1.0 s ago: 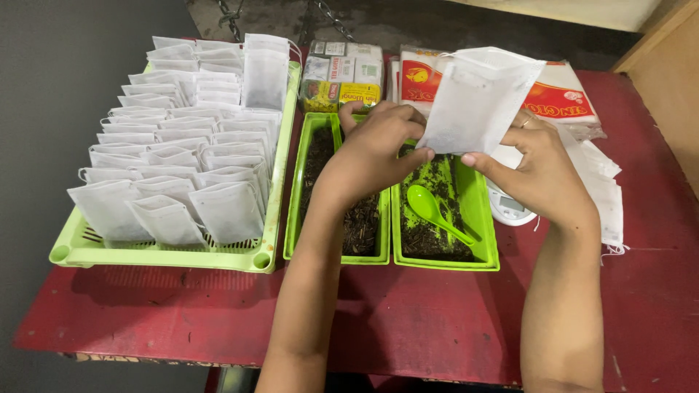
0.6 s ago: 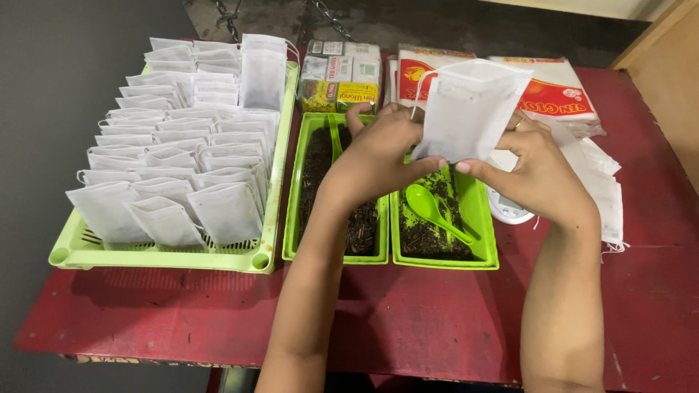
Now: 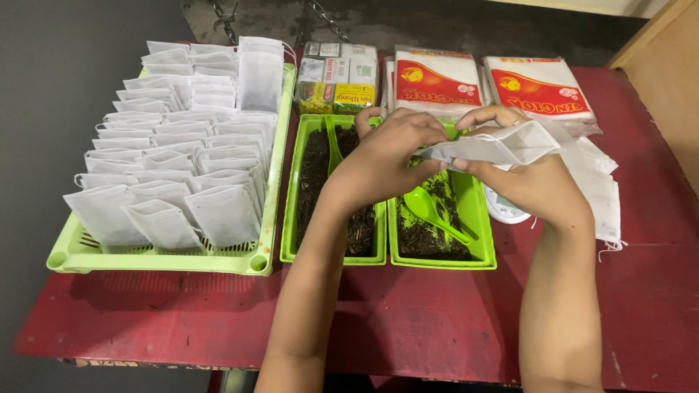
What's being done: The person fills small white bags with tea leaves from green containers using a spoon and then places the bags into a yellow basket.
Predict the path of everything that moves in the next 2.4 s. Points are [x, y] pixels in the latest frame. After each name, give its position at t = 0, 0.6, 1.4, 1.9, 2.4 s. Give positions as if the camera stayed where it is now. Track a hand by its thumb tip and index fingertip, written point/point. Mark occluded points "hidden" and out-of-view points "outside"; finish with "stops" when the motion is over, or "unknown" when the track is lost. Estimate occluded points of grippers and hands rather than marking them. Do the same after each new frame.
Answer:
white drawstring tea bag: [491, 147] [480, 140] [482, 141] [475, 133] [472, 126]
left hand: [443, 166]/[446, 147] [439, 186]/[420, 169] [449, 164]/[430, 168] [455, 173]/[441, 137] [452, 172]/[454, 128]
right hand: [455, 161]/[461, 128] [466, 147]/[472, 122] [461, 151]/[471, 117] [464, 143]/[469, 149] [477, 134]/[472, 126]

